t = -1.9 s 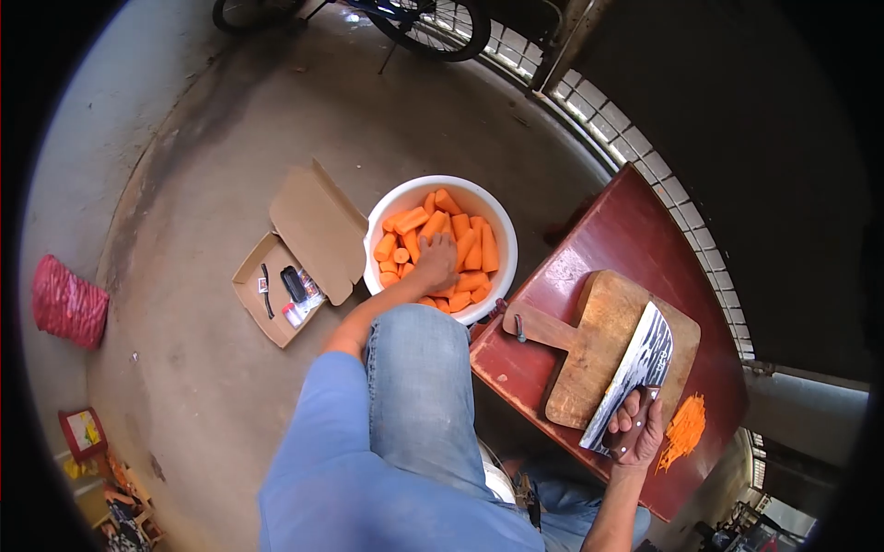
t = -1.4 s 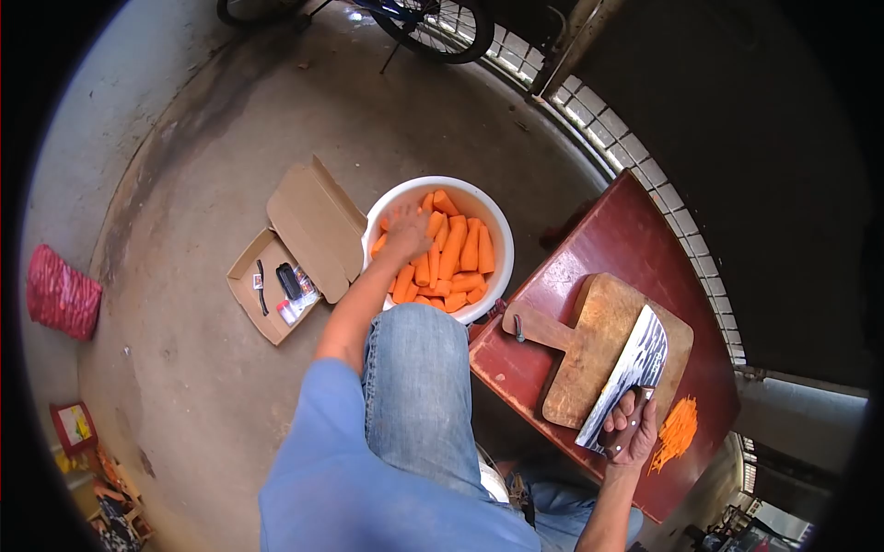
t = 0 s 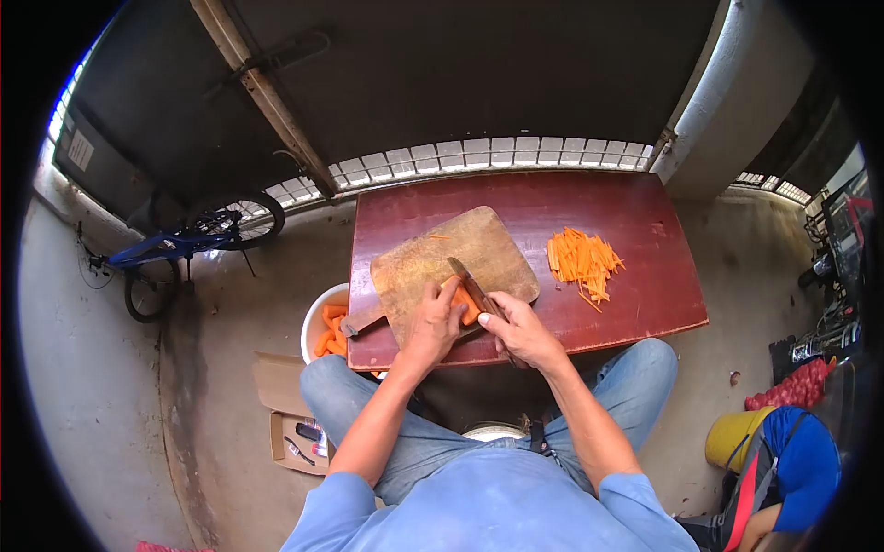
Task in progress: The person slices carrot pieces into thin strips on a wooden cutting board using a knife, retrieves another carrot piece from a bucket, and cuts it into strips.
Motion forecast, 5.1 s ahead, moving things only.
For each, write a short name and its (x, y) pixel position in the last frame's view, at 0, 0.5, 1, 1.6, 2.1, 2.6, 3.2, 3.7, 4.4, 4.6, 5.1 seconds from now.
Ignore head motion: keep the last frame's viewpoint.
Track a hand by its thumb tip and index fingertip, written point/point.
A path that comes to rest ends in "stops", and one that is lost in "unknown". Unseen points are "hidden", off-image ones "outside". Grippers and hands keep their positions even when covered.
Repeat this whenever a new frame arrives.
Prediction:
cleaver with wooden handle: (477, 294) (482, 310) (490, 317) (489, 322) (493, 299) (486, 296) (484, 304) (469, 310) (453, 280) (451, 272) (476, 298)
peeled carrot piece: (466, 305) (451, 300) (455, 289) (456, 297) (465, 297) (466, 296) (461, 294) (438, 291) (448, 295) (448, 288) (455, 287)
left hand: (465, 309)/(456, 278) (465, 323)/(444, 280) (472, 307)/(449, 262) (467, 316)/(447, 271) (470, 321)/(453, 276) (471, 322)/(452, 275) (469, 310)/(451, 280) (442, 296)/(433, 298) (448, 293)/(451, 282) (443, 283)/(445, 275) (449, 276)/(451, 279)
right hand: (478, 315)/(475, 306) (484, 320)/(480, 312) (495, 327)/(493, 325) (494, 340)/(492, 327) (500, 330)/(498, 313) (496, 325)/(499, 302) (492, 339)/(495, 311) (479, 344)/(480, 319) (449, 309)/(452, 286) (453, 299)/(453, 281) (491, 332)/(494, 309)

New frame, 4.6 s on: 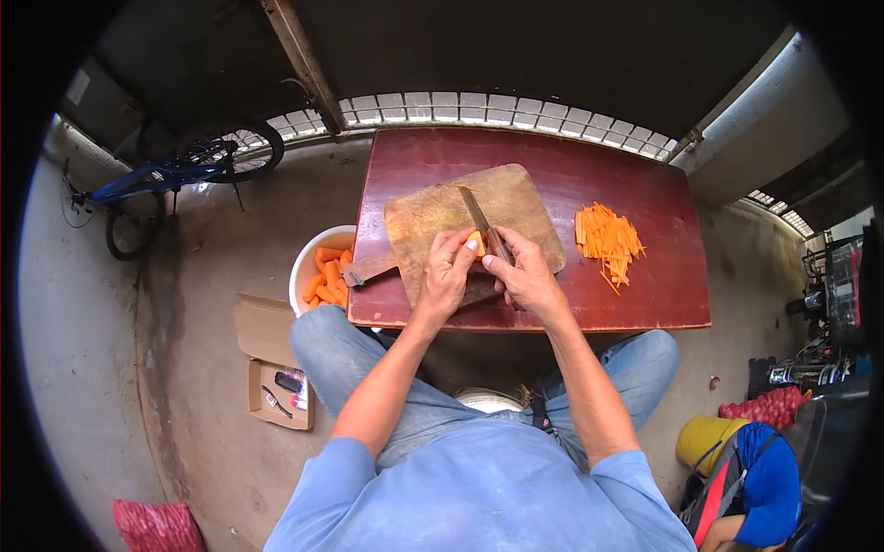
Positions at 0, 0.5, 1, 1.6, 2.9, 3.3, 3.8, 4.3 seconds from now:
cleaver with wooden handle: (485, 229) (514, 262) (511, 252) (504, 244) (510, 256) (509, 248) (505, 246) (501, 256)
left hand: (473, 240)/(473, 231) (479, 232)/(478, 237) (483, 235)/(482, 243) (487, 234)/(483, 245) (486, 236)/(485, 244) (488, 236)/(484, 246) (488, 234)/(480, 249) (491, 238)/(488, 236)
right hand: (484, 259)/(483, 239) (527, 302)/(529, 277) (530, 292)/(528, 267) (524, 275)/(521, 267) (525, 287)/(527, 281) (526, 282)/(525, 273) (519, 282)/(520, 273) (509, 279)/(510, 269)

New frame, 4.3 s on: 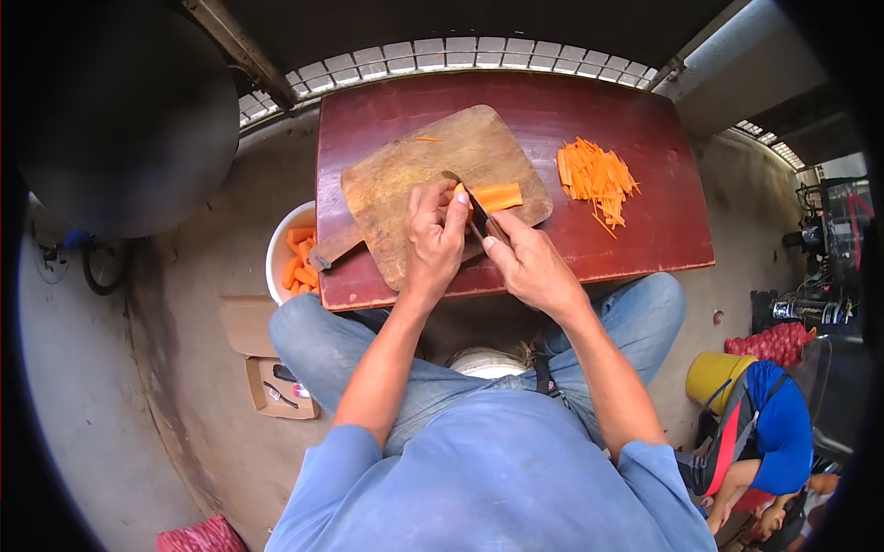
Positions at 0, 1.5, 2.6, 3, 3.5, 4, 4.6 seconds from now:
cleaver with wooden handle: (475, 214) (483, 202) (486, 225) (477, 209) (487, 228) (487, 217) (487, 218)
left hand: (462, 194)/(458, 191) (455, 191)/(450, 189) (467, 231)/(433, 171) (468, 232)/(436, 179) (471, 230)/(450, 181) stops
right hand: (488, 239)/(489, 227) (506, 240)/(505, 233) (506, 256)/(510, 254) (496, 242)/(492, 229) (498, 240)/(488, 232) (506, 251)/(501, 234) (507, 247)/(503, 235)

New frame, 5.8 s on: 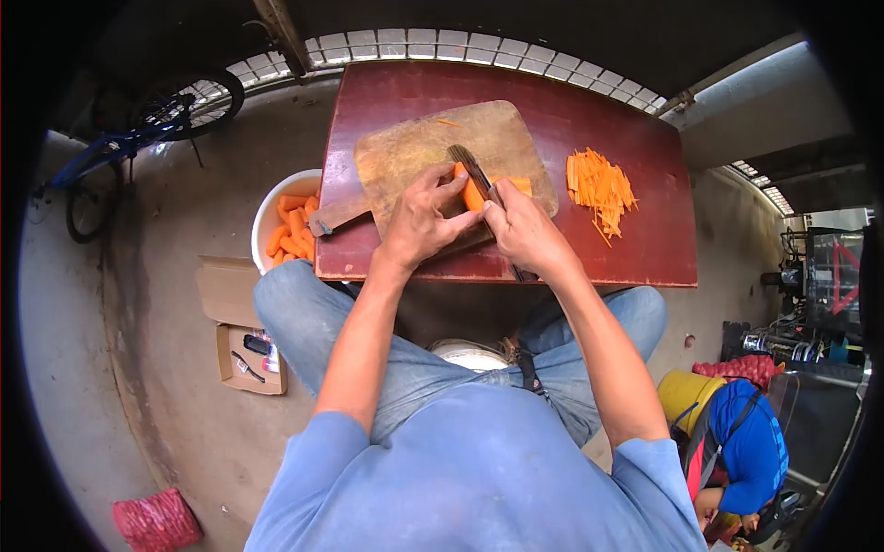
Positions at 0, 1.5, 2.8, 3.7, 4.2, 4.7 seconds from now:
cleaver with wooden handle: (479, 186) (517, 212) (497, 224) (479, 193) (468, 183) (461, 180)
peeled carrot piece: (468, 189) (458, 201) (454, 188) (439, 171) stops
left hand: (476, 215)/(466, 174) (467, 222)/(457, 170) (472, 209)/(454, 157) (441, 185)/(428, 154) stops
right hand: (487, 200)/(495, 200) (523, 236)/(518, 218) (501, 251)/(495, 224) (498, 245)/(498, 210) (492, 223)/(490, 201) (477, 215)/(479, 203)

